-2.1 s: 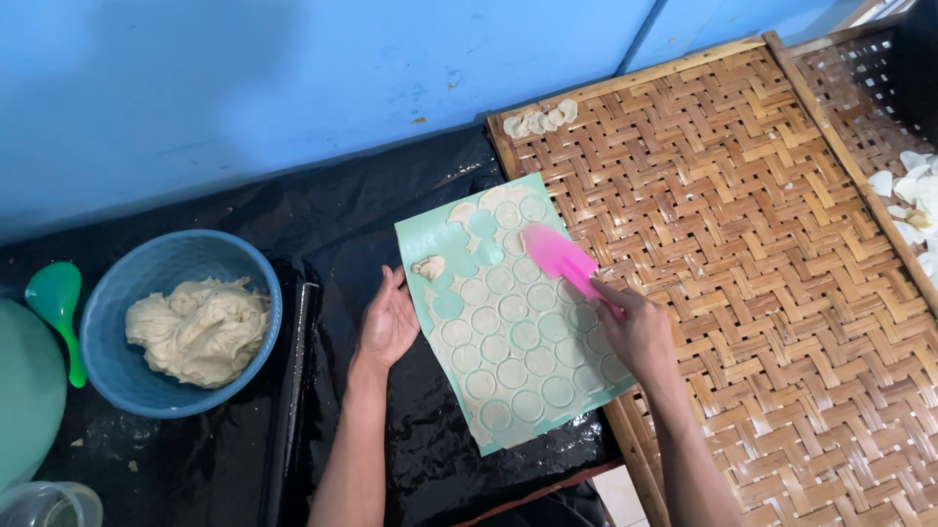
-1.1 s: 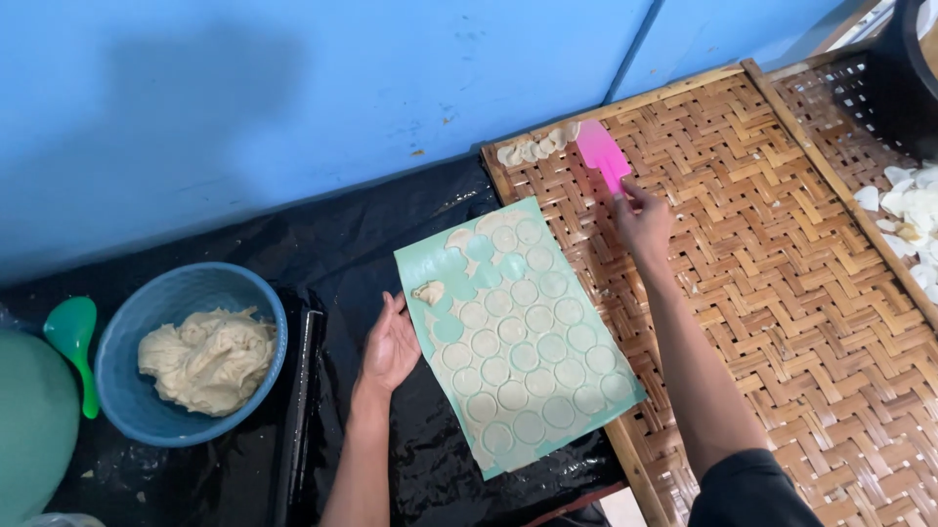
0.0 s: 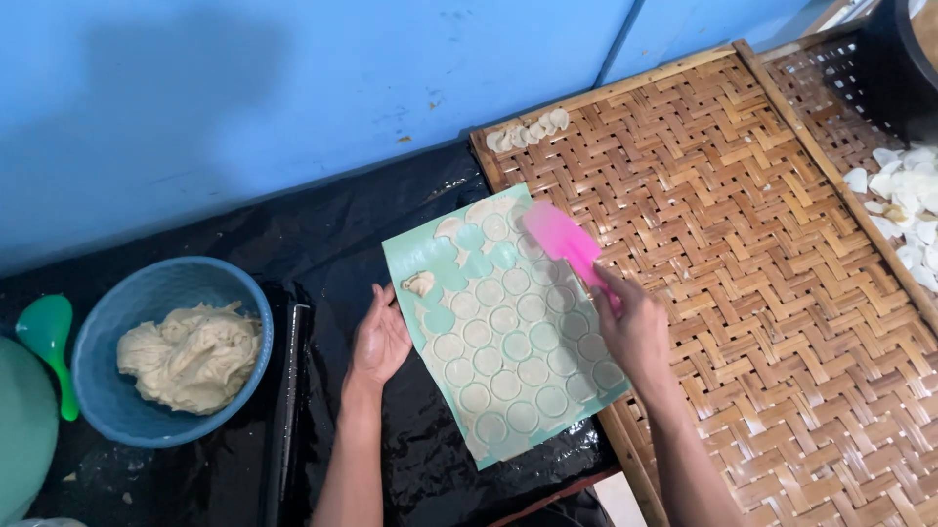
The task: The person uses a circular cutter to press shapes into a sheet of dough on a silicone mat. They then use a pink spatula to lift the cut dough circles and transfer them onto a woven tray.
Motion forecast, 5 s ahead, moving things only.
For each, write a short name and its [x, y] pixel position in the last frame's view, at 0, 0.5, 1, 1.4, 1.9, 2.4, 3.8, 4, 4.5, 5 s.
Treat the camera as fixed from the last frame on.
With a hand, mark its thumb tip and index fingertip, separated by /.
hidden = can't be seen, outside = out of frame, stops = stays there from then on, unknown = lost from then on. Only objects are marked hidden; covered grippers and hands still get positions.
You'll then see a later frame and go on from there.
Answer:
pink spatula: [566, 242] [547, 247] [539, 250] [532, 246] [608, 142] [606, 133] [565, 241] [565, 241] [554, 238] [609, 141]
dough circle: [495, 227] [495, 227] [495, 227] [487, 226] [579, 117] [568, 118] stops
dough circle: [517, 218] [517, 218] [517, 218] [517, 218] [517, 218] [517, 218] [517, 218] [517, 218] [510, 215] [582, 116]
right hand: [597, 287]/[599, 262] [576, 295]/[576, 270] [572, 293]/[569, 267] [567, 293]/[566, 273] [619, 191]/[625, 172] [617, 172]/[622, 155] [594, 285]/[596, 262] [592, 284]/[594, 262] [590, 282]/[590, 267] [622, 189]/[627, 172]

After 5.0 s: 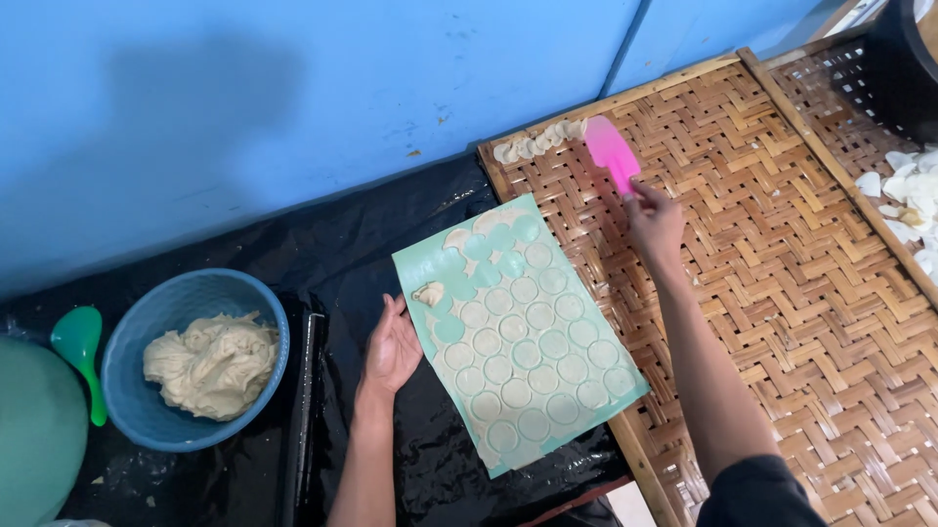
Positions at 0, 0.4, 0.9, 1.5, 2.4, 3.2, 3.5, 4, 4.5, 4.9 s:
pink spatula: [613, 152] [612, 147] [611, 164] [589, 277] [580, 257] [613, 146] [622, 143] [590, 261] [604, 302] [596, 301]
dough circle: [538, 255] [538, 255] [538, 255] [538, 255] [540, 235] [589, 123] stops
right hand: [627, 198]/[631, 182] [623, 183]/[630, 170] [634, 211]/[638, 191] [617, 328]/[618, 302] [616, 306]/[611, 290] [628, 183]/[633, 172] [634, 181]/[639, 163] [624, 306]/[626, 283] [634, 357]/[636, 332] [630, 350]/[630, 326]

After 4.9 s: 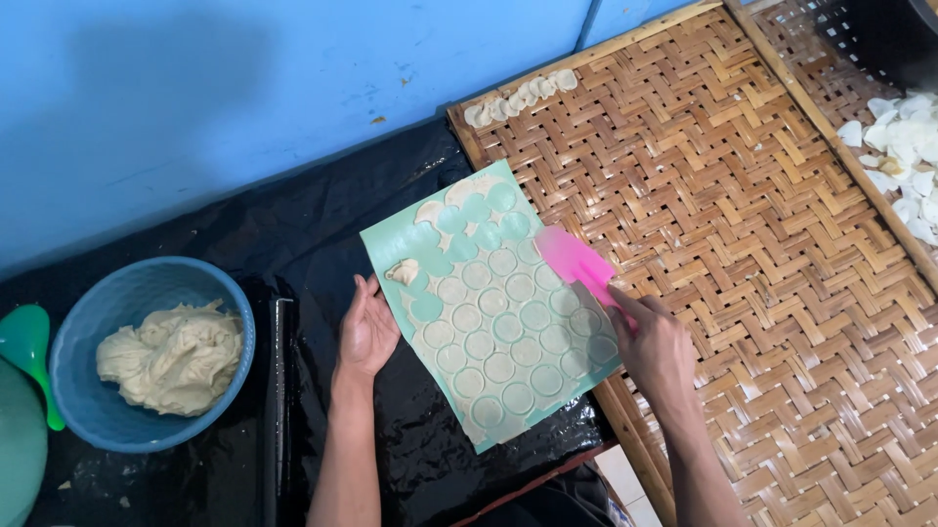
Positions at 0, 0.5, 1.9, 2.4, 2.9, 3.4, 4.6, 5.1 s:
pink spatula: [577, 263] [564, 263] [615, 85] [563, 234] [560, 267] [552, 272] [624, 80] [644, 80]
dough circle: [529, 250] [522, 249] [579, 71] stops
dough circle: [501, 262] [501, 262] [501, 262] [501, 262] [501, 262] [501, 262] [596, 56] [587, 65]
left hand: [354, 276]/[397, 261] [354, 276]/[395, 262] [355, 279]/[395, 262] [357, 277]/[399, 262] [357, 278]/[399, 264] [357, 279]/[398, 262] [358, 275]/[399, 259] [376, 278]/[398, 261]
right hand: [613, 311]/[612, 287] [608, 308]/[605, 288] [631, 127]/[636, 106] [605, 277]/[605, 255] [596, 313]/[595, 289] [595, 310]/[592, 287] [635, 123]/[643, 111] [652, 133]/[660, 111]

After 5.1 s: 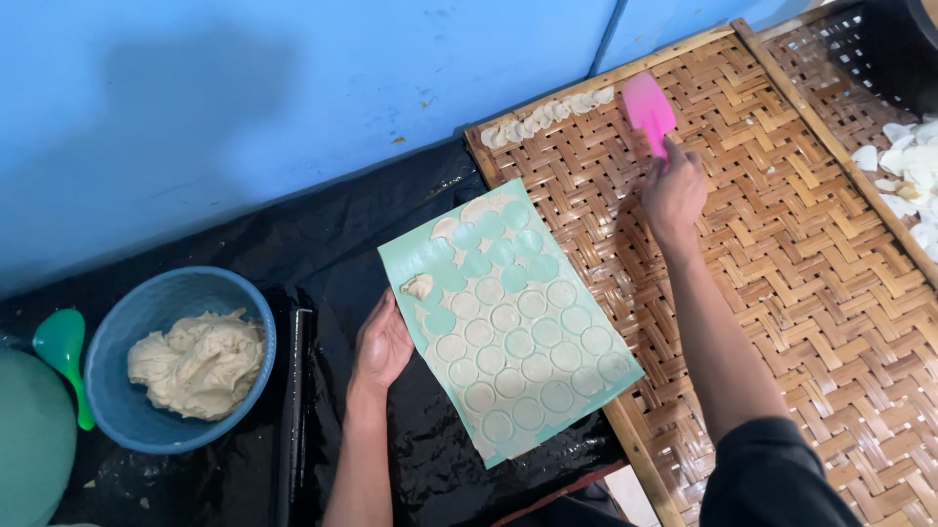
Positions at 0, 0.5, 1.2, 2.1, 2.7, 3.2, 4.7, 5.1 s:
pink spatula: [651, 111] [517, 281] [503, 295] [542, 176] [534, 165] [520, 214] [474, 306] [538, 200]
green silicone mat: [507, 322] [473, 309] [463, 318] [469, 318] [472, 319] [469, 317] [463, 319] [471, 319]
dough circle: [490, 291] [490, 291] [490, 291] [508, 153] [487, 149] stops
dough circle: [465, 305] [465, 305] [465, 305] [465, 305] [465, 305] [465, 305] [424, 301] [500, 181]
left hand: [387, 294]/[410, 278] [364, 292]/[380, 276] [357, 296]/[373, 275] stops
right hand: [659, 161]/[667, 141] [564, 330]/[560, 303] [542, 338]/[539, 314] [569, 228]/[570, 208] [556, 200]/[561, 185] [562, 257]/[561, 235] [521, 346]/[514, 323] [567, 258]/[567, 238]

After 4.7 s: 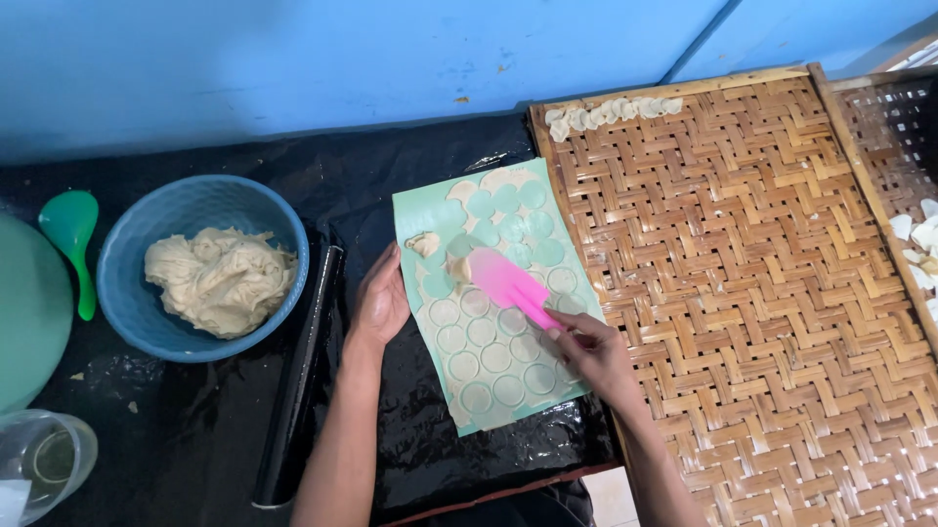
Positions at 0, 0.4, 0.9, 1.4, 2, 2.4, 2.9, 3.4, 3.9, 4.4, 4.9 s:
pink spatula: [511, 285] [597, 195] [605, 154] [617, 161] [560, 306] [554, 305] [542, 310] [601, 222] [616, 158] [628, 159] [537, 308]
dough circle: [460, 269] [564, 167] [577, 124] [574, 131] [574, 131] [574, 131] [574, 131] [574, 131] hidden hidden hidden
dough circle: [504, 293] [504, 293] [504, 293] [504, 293] [504, 293] [504, 293] [499, 296] [562, 191] [594, 130] [586, 136] [586, 136]
right hand: [551, 335]/[548, 311] [612, 258]/[615, 239] [616, 200]/[623, 187] [632, 211]/[638, 192] [599, 354]/[600, 330] [594, 351]/[595, 327] [590, 357]/[586, 332] [621, 281]/[622, 264] [627, 206]/[633, 195] [642, 212]/[648, 188] [581, 357]/[581, 332]

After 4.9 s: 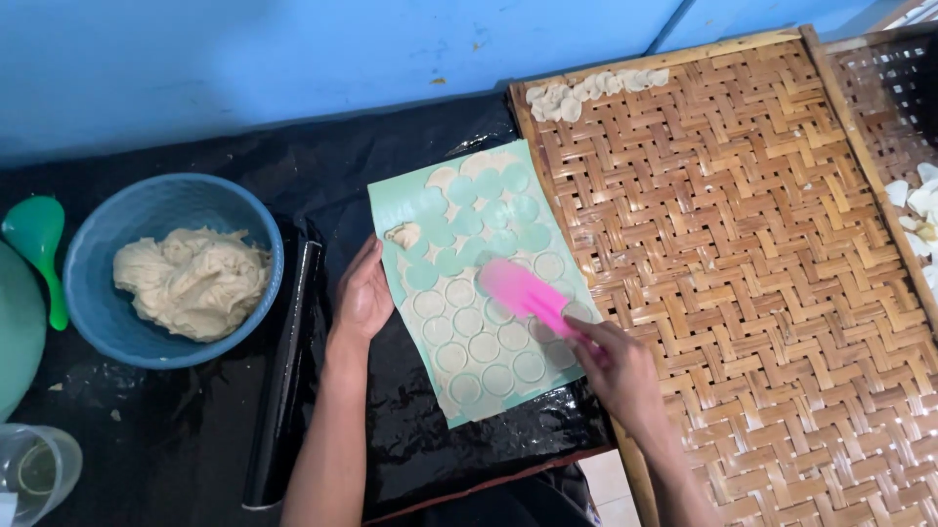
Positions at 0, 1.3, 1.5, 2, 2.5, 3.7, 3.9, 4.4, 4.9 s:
pink spatula: [525, 294] [512, 298] [514, 294] [519, 301] [505, 303] [617, 134] [621, 137] [630, 159] [609, 203]
green silicone mat: [487, 283] [485, 283] [485, 283] [485, 283] [487, 284] [493, 286] [492, 286] [494, 283] [489, 249]
dough circle: [460, 293] [460, 293] [460, 293] [460, 293] [459, 295] [589, 105] stops
left hand: [376, 243]/[397, 223] [375, 245]/[396, 222] [375, 244]/[397, 223] [375, 245]/[398, 222] [376, 245]/[398, 224] [379, 242]/[402, 223] [380, 242]/[403, 223] [384, 247]/[400, 222] [383, 203]/[403, 196]
right hand: [571, 342]/[570, 316] [555, 345]/[550, 321] [556, 339]/[551, 316] [558, 350]/[557, 327] [550, 346]/[545, 322] [627, 179]/[636, 168] [631, 183]/[639, 167] [648, 217]/[653, 192] [639, 266]/[642, 241]

